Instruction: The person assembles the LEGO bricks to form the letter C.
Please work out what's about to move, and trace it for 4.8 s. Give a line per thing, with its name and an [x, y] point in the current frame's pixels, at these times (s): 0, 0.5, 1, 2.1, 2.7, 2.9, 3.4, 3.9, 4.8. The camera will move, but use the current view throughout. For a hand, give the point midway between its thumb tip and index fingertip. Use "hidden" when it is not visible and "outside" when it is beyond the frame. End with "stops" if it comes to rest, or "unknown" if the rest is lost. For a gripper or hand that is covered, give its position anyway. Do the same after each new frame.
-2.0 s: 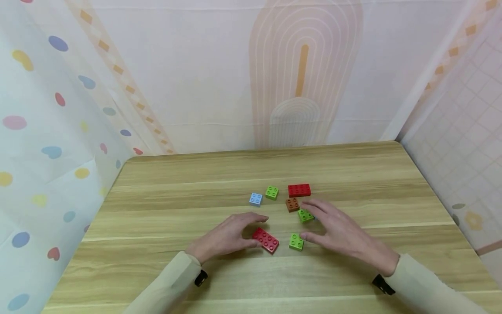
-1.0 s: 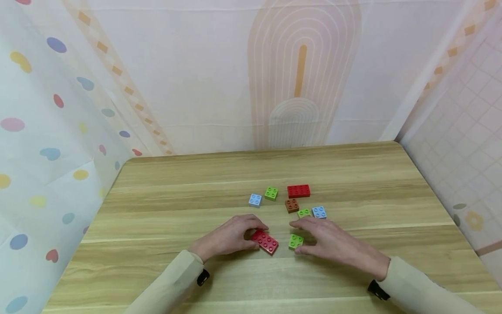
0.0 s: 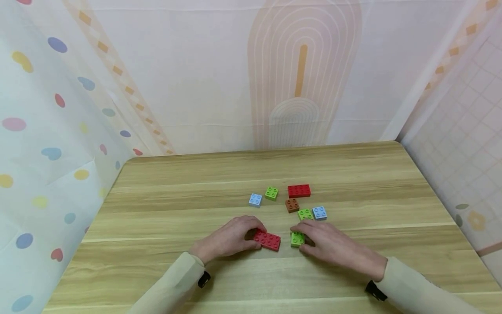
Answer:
lime green square LEGO brick: [297, 239] [298, 233] [294, 231] [288, 234] stops
right hand: [282, 238] [283, 230] [280, 228] [273, 233] stops

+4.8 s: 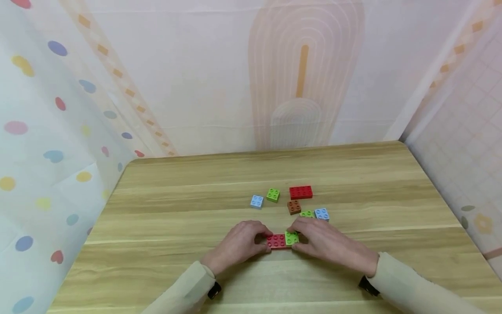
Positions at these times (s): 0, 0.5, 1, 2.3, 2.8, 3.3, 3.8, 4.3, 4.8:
light blue square LEGO brick: [256, 201] [256, 201] [256, 201] [257, 201] [258, 203] [258, 206] [263, 214] [269, 225] [270, 236]
left hand: [260, 240] [255, 229] [242, 205] [247, 201] [248, 202] [248, 205] [254, 215] [259, 224] [262, 236]

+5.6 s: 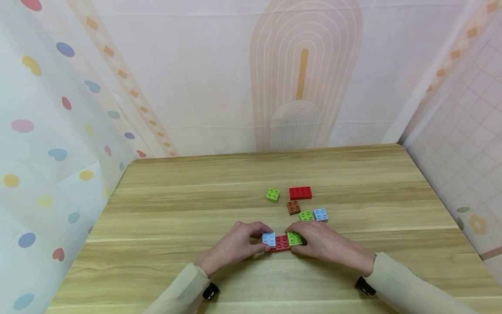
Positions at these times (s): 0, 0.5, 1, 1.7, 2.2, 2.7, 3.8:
right hand: [276, 240] [276, 240] [276, 241] [277, 239] [280, 238] [279, 237] [299, 209]

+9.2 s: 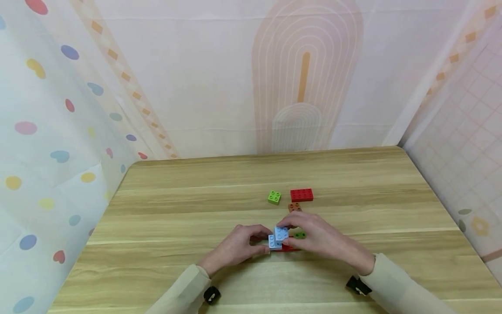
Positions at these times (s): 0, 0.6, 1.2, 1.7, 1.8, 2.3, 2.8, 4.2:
right hand: [268, 234] [263, 238] [262, 239] [262, 239] [262, 239] [262, 239] [261, 239] [295, 212]

